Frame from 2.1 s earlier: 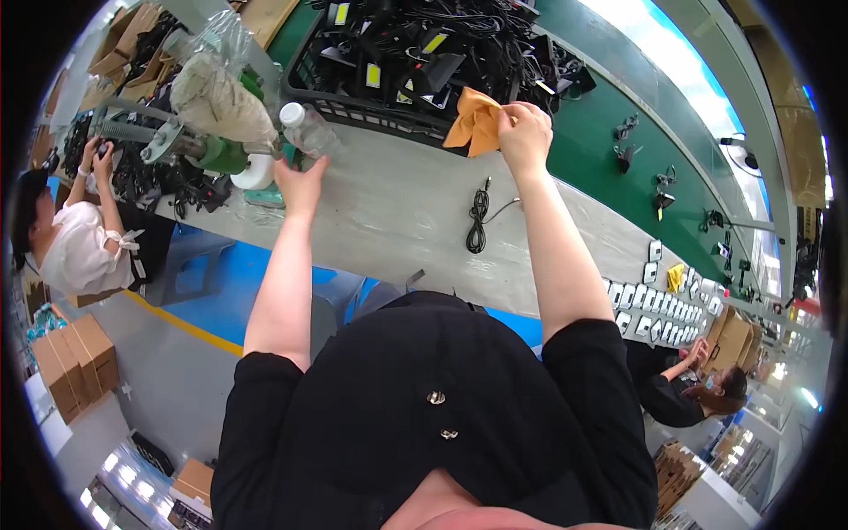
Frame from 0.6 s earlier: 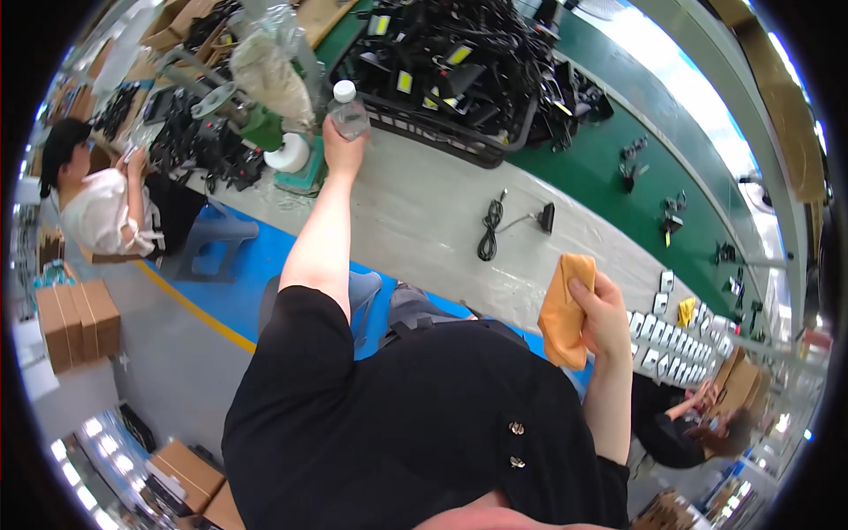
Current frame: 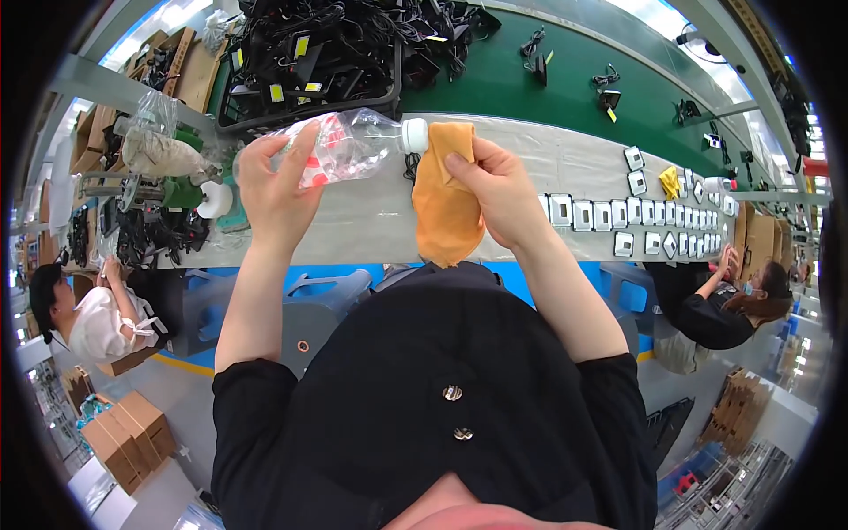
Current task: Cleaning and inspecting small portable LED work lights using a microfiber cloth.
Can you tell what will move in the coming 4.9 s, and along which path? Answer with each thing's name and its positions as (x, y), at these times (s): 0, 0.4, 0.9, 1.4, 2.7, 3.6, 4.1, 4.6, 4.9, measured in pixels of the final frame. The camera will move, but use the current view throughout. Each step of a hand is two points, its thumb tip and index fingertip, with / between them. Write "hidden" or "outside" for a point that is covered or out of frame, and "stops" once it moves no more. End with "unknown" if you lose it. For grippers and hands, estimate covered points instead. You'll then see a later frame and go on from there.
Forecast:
orange microfiber cloth: (447, 196) (451, 209) (451, 213) (456, 209) (569, 195) (584, 213) (584, 233) (566, 278) (542, 320)
clear plastic bottle with white cap: (331, 148) (325, 148) (320, 150) (360, 169) (249, 149) stops
grey plastic stool: (311, 329) (311, 329) (311, 329) (311, 329) (305, 329) (368, 341) hidden hidden hidden
left hand: (313, 169)/(318, 127) (289, 174)/(318, 127) (275, 178)/(317, 128) (349, 188)/(332, 148) (321, 338)/(306, 336) (352, 336)/(332, 318) (366, 336)/(353, 318) (353, 280)/(348, 284) (460, 178)/(444, 120)
right hand: (451, 153)/(433, 143) (456, 163)/(436, 154) (456, 165)/(436, 155) (462, 168)/(443, 155) (577, 163)/(564, 152) (601, 189)/(596, 178) (603, 214)/(600, 203) (589, 271)/(591, 255) (566, 313)/(568, 297)

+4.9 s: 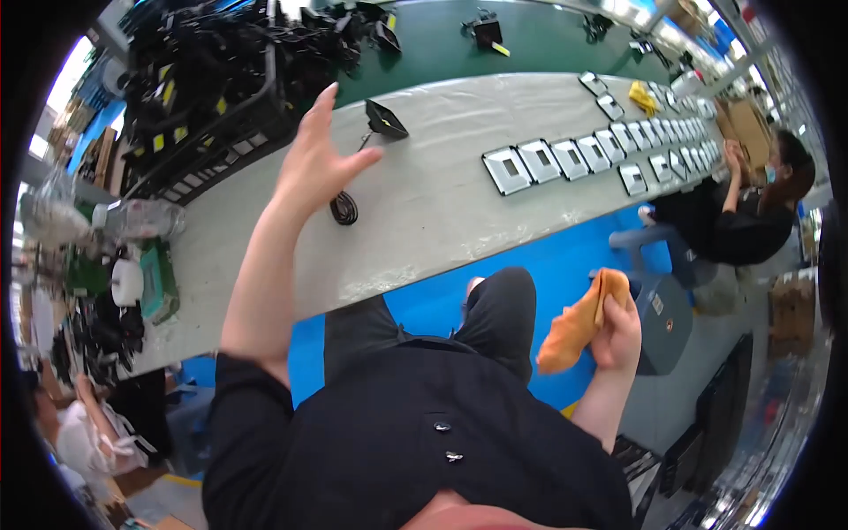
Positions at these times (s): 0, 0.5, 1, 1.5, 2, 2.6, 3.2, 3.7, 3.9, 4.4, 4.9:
orange microfiber cloth: (580, 322) (535, 291) (284, 272) (282, 248) (361, 288) (455, 289) (518, 341) (581, 311) (576, 288) (375, 228) (352, 241)
black LED work light with cable: (386, 121) (348, 130) (250, 253) (244, 266) (309, 260) (349, 254) (523, 261) (596, 241) (558, 225) (352, 227) (329, 242)
silver reflector cover: (506, 170) (506, 170) (506, 170) (506, 170) (506, 170) (506, 170) (506, 170) (506, 170) (482, 177) (341, 241) (322, 251)
left hand: (378, 161)/(332, 98) (324, 148)/(353, 110) (203, 277)/(259, 212) (203, 296)/(257, 219) (253, 282)/(321, 204) (286, 262)/(358, 202) (501, 271)/(521, 226) (506, 207)/(490, 139) (476, 202)/(464, 140) (368, 267)/(325, 196) (345, 272)/(304, 203)
right hand: (610, 296)/(603, 272) (556, 271)/(547, 246) (302, 290)/(272, 282) (305, 284)/(274, 272) (373, 313)/(344, 303) (467, 312)/(455, 281) (512, 277)/(514, 235) (599, 261)/(596, 248) (572, 246)/(578, 218) (379, 226)/(369, 209) (356, 243)/(344, 224)

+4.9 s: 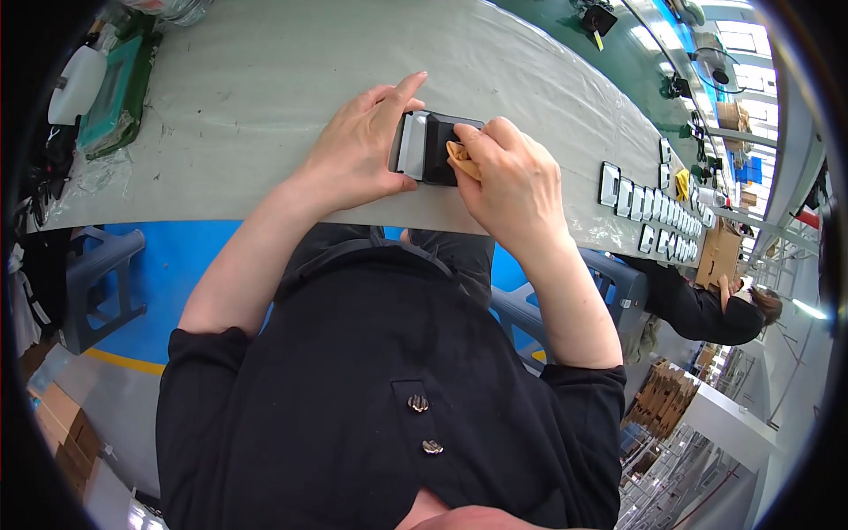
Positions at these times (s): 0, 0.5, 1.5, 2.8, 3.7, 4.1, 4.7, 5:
orange microfiber cloth: (462, 159) (564, 203) (435, 161) (326, 61) (592, 195) (605, 284) (598, 272) (605, 276)
black LED work light with cable: (450, 148) (528, 156) (411, 148) (301, 84) (242, 51) stops
left hand: (409, 179)/(425, 76) (384, 172)/(394, 76) (381, 183)/(386, 84) (289, 107)/(290, 49) unknown
right hand: (465, 163)/(467, 134) (549, 168)/(559, 146) (431, 163)/(434, 134) (342, 37)/(350, 31) (640, 202)/(631, 179) (639, 285)/(630, 277) (631, 278)/(624, 268) (640, 284)/(632, 271)

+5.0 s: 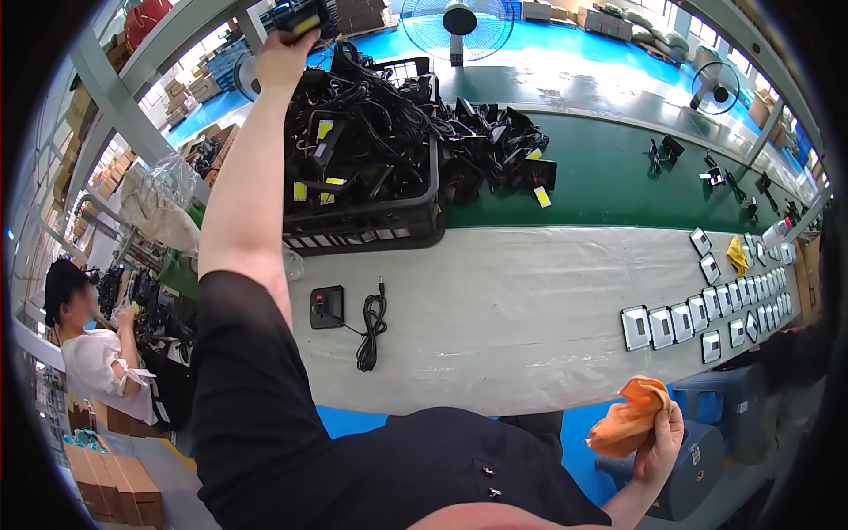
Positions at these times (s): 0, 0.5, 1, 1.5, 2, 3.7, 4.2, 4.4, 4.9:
orange microfiber cloth: (628, 417) (578, 347) (559, 363) (551, 358) (580, 417) (626, 441) (595, 454) (611, 466) (652, 432)
black LED work light with cable: (302, 21) (488, 290) (509, 384) (495, 402) (505, 409) (531, 427) (622, 403) (646, 403) (634, 395)
left hand: (318, 37)/(294, 42) (492, 318)/(468, 260) (513, 405)/(495, 319) (526, 413)/(483, 352) (505, 457)/(478, 319) (482, 458)/(568, 360) (608, 423)/(640, 359) (630, 426)/(663, 347) (612, 434)/(654, 335)
right hand: (667, 409)/(658, 401) (641, 333)/(617, 305) (566, 381)/(563, 370) (523, 409)/(524, 384) (638, 390)/(602, 362) (634, 408)/(657, 386) (609, 420)/(613, 381) (626, 416)/(640, 387) (660, 425)/(671, 411)

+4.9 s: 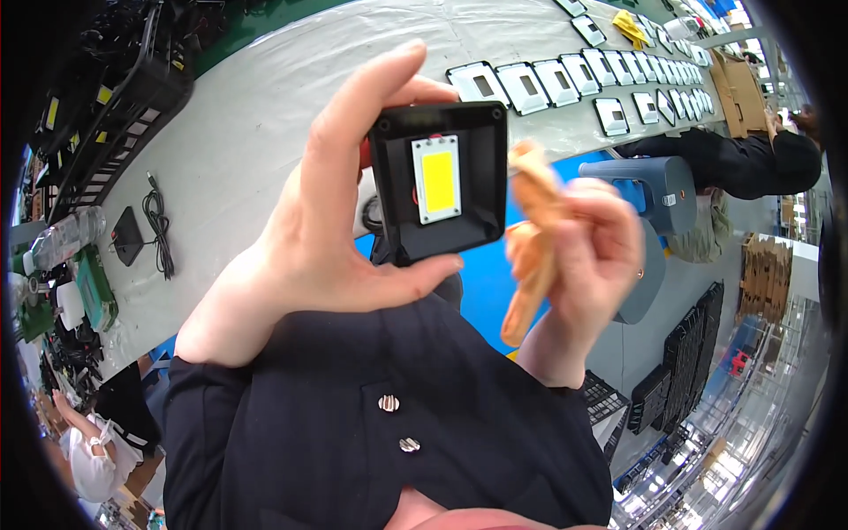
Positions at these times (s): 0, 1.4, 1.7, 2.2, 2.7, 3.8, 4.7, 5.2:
orange microfiber cloth: (533, 241) (520, 309) (569, 257) (511, 233) (391, 116) (376, 173) (196, 195) (292, 176)
black LED work light with cable: (127, 236) (127, 236) (127, 236) (127, 236) (127, 236) (127, 236) (114, 249) (110, 252)
black LED work light with cable: (439, 179) (537, 209) (589, 170) (414, 136) (301, 182) (319, 176) (143, 202) (133, 207)
silver reflector cover: (477, 85) (477, 85) (477, 85) (347, 145) (284, 191) hidden hidden hidden
left hand: (446, 258)/(410, 35) (486, 335)/(495, 40) (485, 133)/(462, 47) (351, 174)/(327, 94) (311, 210)/(257, 134) (329, 203)/(300, 151) (132, 267)/(117, 237) unknown
right hand: (545, 228)/(560, 200) (525, 226)/(525, 170) (591, 196)/(603, 166) (448, 158)/(448, 124) (331, 175)/(337, 162) (348, 178)/(331, 147) (152, 204)/(144, 176) (253, 123)/(250, 86)

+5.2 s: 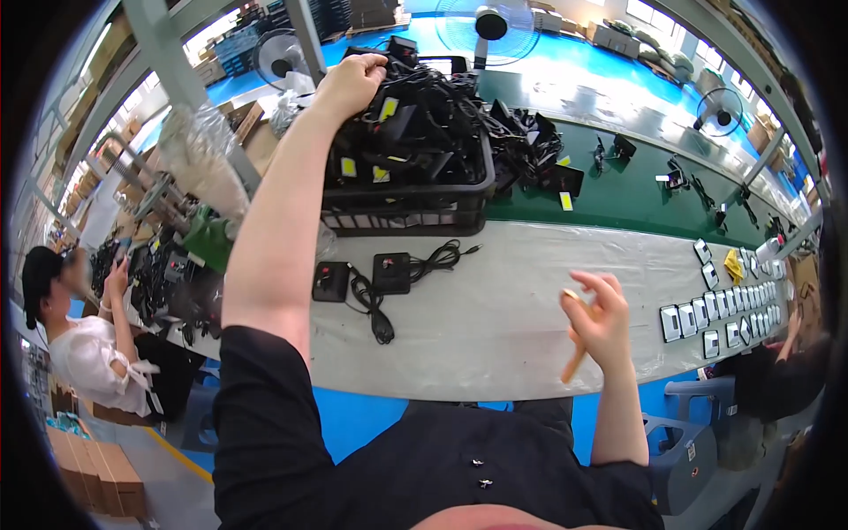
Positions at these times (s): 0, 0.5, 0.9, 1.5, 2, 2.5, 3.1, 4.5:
orange microfiber cloth: (578, 344) (627, 387) (633, 384) (625, 409) (616, 349) (604, 371) (634, 403) (661, 420)
black LED work light with cable: (367, 60) (429, 29) (547, 306) (565, 307) (581, 371) (587, 383) (579, 386) (568, 398)
left hand: (385, 74)/(383, 65) outside (529, 251)/(518, 245) (570, 313)/(566, 288) (590, 378)/(589, 331) (580, 389)/(605, 343) (553, 331)/(610, 367) (559, 343)/(596, 405)
right hand: (568, 301)/(574, 277) (638, 359)/(645, 340) (650, 363)/(648, 348) (658, 379)/(649, 362) (604, 367)/(613, 361) (599, 394)/(609, 390) (631, 401)/(640, 393) (692, 388)/(697, 372)

